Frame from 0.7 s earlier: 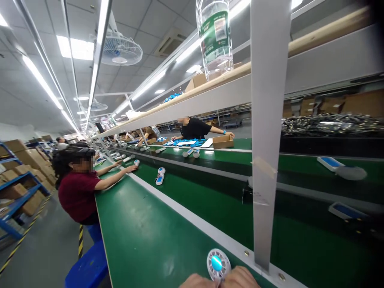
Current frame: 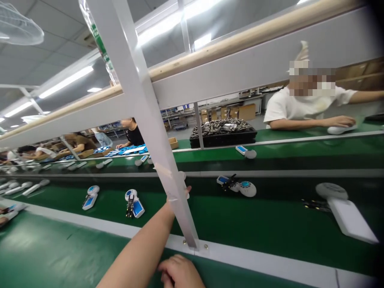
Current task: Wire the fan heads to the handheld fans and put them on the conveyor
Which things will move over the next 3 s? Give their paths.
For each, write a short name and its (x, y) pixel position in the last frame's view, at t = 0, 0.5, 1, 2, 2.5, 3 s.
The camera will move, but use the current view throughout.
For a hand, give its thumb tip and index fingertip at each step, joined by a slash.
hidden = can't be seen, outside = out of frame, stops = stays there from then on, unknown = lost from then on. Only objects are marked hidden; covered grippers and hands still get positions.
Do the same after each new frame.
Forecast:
white and blue handheld fan: (184, 217) (157, 240) outside stops
right hand: (169, 283)/(156, 274) (170, 264)/(165, 260) (166, 274)/(163, 282) outside outside outside

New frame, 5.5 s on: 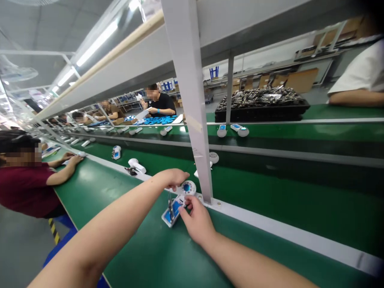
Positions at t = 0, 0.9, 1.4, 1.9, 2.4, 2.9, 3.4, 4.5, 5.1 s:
white and blue handheld fan: (179, 204) (175, 206) (173, 205) (177, 206) (177, 214) (161, 160) stops
white and blue handheld fan: (211, 162) (211, 162) (211, 162) (211, 162) (211, 162) (191, 176) (167, 191) (170, 226) (175, 225)
right hand: (182, 208)/(183, 199) (187, 203)/(184, 205) (182, 206)/(181, 209) (183, 207)/(183, 212) (184, 210)/(182, 214) (185, 213)/(178, 201) (185, 201)/(186, 187) (179, 210)/(181, 211) (177, 212)/(174, 214)

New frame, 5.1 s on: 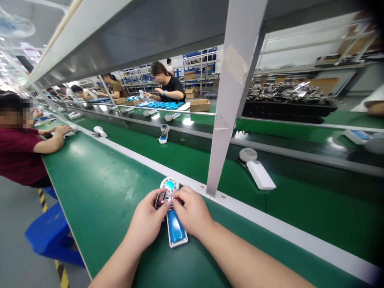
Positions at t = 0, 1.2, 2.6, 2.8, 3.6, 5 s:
white and blue handheld fan: (173, 212) (187, 216) (159, 144) stops
white and blue handheld fan: (256, 168) (256, 168) hidden (197, 149) (172, 219) (191, 230)
left hand: (169, 200)/(167, 190) (168, 206)/(176, 201) unknown
right hand: (175, 198)/(171, 200) (177, 206)/(175, 214) (182, 199)/(178, 192) (180, 197)/(178, 188) (177, 208)/(169, 205) (173, 206)/(175, 213)

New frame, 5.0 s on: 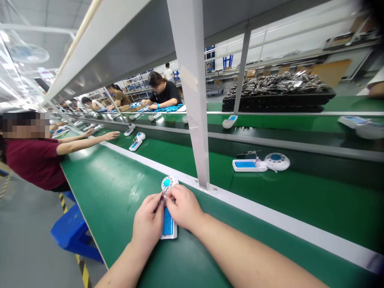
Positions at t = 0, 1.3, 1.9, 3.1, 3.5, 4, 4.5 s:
white and blue handheld fan: (169, 208) (138, 142) stops
white and blue handheld fan: (261, 164) (261, 164) (175, 179) (170, 213) (170, 213) (171, 212) (172, 200)
left hand: (164, 202)/(168, 193) (199, 147)/(197, 144) (164, 190)/(163, 184) (162, 202)/(166, 197) (161, 204)/(167, 195) (163, 205)/(169, 197) (163, 184)/(163, 182)
right hand: (169, 198)/(170, 204) (174, 191)/(172, 185) (175, 188)/(175, 189) (165, 201)/(167, 204) (166, 200)/(168, 205) (169, 199)/(171, 203) (165, 192)/(170, 188)

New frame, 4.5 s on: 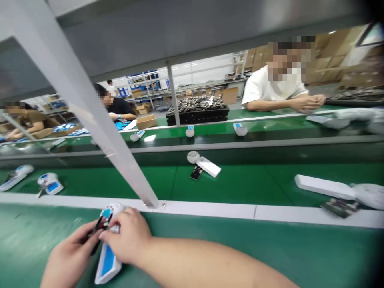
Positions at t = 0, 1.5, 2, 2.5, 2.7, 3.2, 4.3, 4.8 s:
white and blue handheld fan: (110, 242) (36, 183) stops
white and blue handheld fan: (203, 164) (110, 189) outside (80, 282) (83, 279) (78, 282) (69, 286) (99, 269)
left hand: (100, 226)/(101, 223) (109, 181)/(107, 181) (89, 260)/(83, 260) (92, 261)/(97, 252) (92, 261)/(99, 250) (93, 265)/(100, 250) (90, 270)/(101, 251) (96, 267)/(100, 257)
right hand: (101, 236)/(109, 227) (110, 235)/(106, 238) (103, 246)/(104, 251) (98, 252)/(99, 258) (99, 251)/(103, 258) (100, 254)/(105, 260) (102, 255)/(105, 263) (96, 253)/(101, 252)

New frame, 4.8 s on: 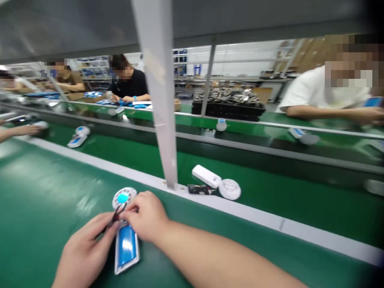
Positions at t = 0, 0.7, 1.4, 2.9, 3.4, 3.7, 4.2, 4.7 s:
white and blue handheld fan: (126, 230) (146, 158) (79, 144) stops
white and blue handheld fan: (216, 182) (216, 182) (143, 173) (113, 241) (121, 235) (125, 234) stops
left hand: (119, 226)/(122, 219) (153, 150)/(152, 146) (136, 173)/(139, 174) (114, 219)/(116, 205) (115, 222)/(122, 211) (115, 223)/(123, 211) stops
right hand: (120, 214)/(124, 215) (126, 208)/(126, 203) (134, 203)/(130, 206) (121, 213)/(117, 216) (121, 218)/(126, 222) stops

